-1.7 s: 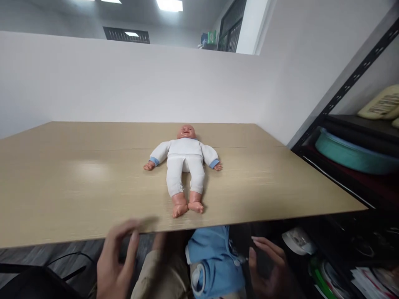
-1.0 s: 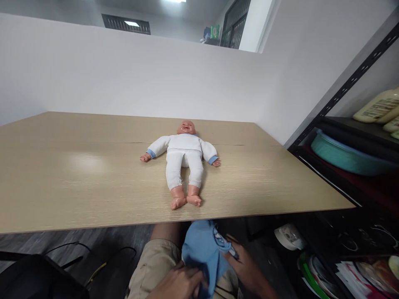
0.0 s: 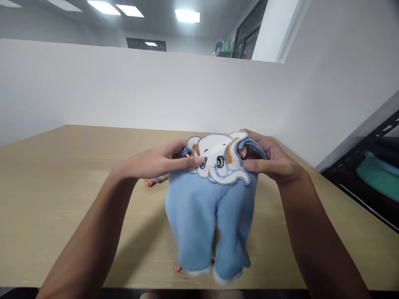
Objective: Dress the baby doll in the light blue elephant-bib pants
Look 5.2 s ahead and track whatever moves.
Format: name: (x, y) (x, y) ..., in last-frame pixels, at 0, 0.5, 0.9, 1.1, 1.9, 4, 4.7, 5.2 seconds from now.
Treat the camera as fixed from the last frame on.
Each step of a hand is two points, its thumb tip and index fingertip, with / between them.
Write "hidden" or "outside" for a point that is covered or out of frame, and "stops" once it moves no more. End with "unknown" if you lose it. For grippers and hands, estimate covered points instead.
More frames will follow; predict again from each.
light blue elephant-bib pants: (212, 199) (212, 171) (213, 166) (213, 168) (195, 169) (199, 217) (198, 228) (197, 210)
left hand: (201, 164)/(200, 162) (196, 164)/(191, 162) (193, 163)/(196, 159) (192, 170)/(199, 162) (204, 154)/(203, 151) (177, 210)/(187, 205) (185, 223)/(186, 216) (185, 211)/(187, 206)
right hand: (243, 168)/(239, 155) (239, 163)/(227, 156) (245, 163)/(233, 161) (244, 150)/(240, 155) (209, 185)/(203, 171) unknown

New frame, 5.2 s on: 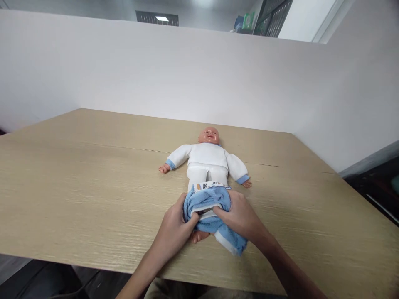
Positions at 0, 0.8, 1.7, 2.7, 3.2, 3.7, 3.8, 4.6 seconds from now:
light blue elephant-bib pants: (210, 212) (202, 238) (207, 214) (214, 220) (224, 216) (228, 213) stops
left hand: (197, 210)/(199, 204) (187, 243)/(189, 226) (184, 206)/(187, 195) (216, 196)/(213, 189) (222, 207)/(223, 203) (222, 209)/(224, 205) (220, 214)/(226, 209) (223, 208)/(226, 212)
right hand: (218, 208)/(214, 206) (204, 232)/(201, 219) (211, 225)/(206, 198) (231, 205)/(224, 199) (241, 194)/(232, 193) unknown

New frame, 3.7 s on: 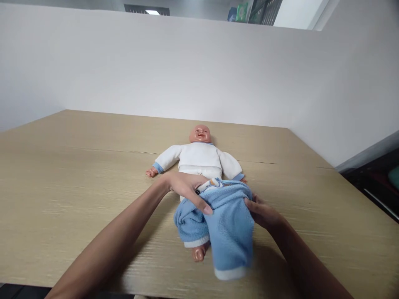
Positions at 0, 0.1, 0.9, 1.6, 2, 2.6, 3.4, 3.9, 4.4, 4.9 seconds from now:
light blue elephant-bib pants: (217, 220) (216, 223) (215, 222) (212, 216) (216, 226) (216, 243) (208, 241) (205, 218) (202, 213) (202, 210)
left hand: (209, 217)/(213, 211) (207, 222)/(214, 215) (210, 215)/(215, 218) (205, 229)/(217, 218) (217, 232)/(218, 225) (215, 235)/(218, 209) (204, 235)/(211, 210) (202, 219)/(202, 214) (187, 199)/(187, 196) (180, 194)/(187, 196)

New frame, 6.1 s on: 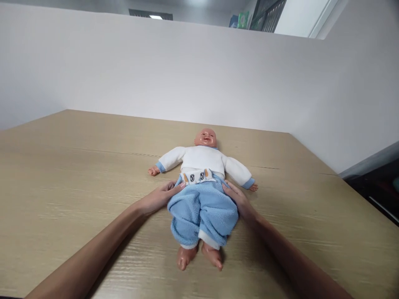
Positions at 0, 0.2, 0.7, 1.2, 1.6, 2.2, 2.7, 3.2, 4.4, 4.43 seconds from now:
light blue elephant-bib pants: (203, 204) (203, 202) (200, 191) (199, 200) stops
left hand: (186, 185)/(190, 191) (185, 173)/(185, 179) (185, 166)/(183, 171) (182, 167)/(181, 172) (185, 164)/(183, 169) (182, 166)/(183, 170) (180, 167)/(180, 170) (180, 164)/(182, 166) (179, 166)/(184, 164) (179, 165)/(184, 164)
right hand: (223, 186)/(219, 187) (231, 177)/(234, 185) (225, 171)/(220, 170) (225, 176)/(225, 181) (223, 170)/(221, 172) (228, 168)/(222, 166) unknown

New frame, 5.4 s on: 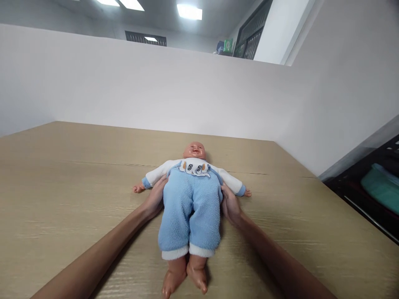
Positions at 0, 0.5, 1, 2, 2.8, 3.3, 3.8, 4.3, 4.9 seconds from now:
light blue elephant-bib pants: (192, 203) (192, 205) (194, 207) (197, 205) (198, 208) (194, 206) stops
left hand: (173, 177)/(177, 174) (170, 175)/(173, 180) (172, 176)/(177, 177) (168, 172)/(170, 173) (168, 174)/(170, 174) (158, 177)/(161, 174) (157, 169)/(159, 168) (163, 167)/(165, 170) (166, 169)/(169, 171)

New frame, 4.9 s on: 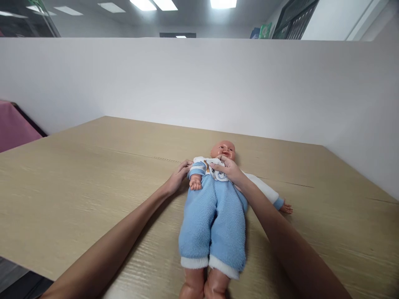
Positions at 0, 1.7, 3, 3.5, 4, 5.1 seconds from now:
right hand: (210, 167)/(216, 163) (215, 164)/(218, 163) (253, 189)/(259, 180) (269, 201)/(275, 190) (249, 175)/(253, 170) unknown

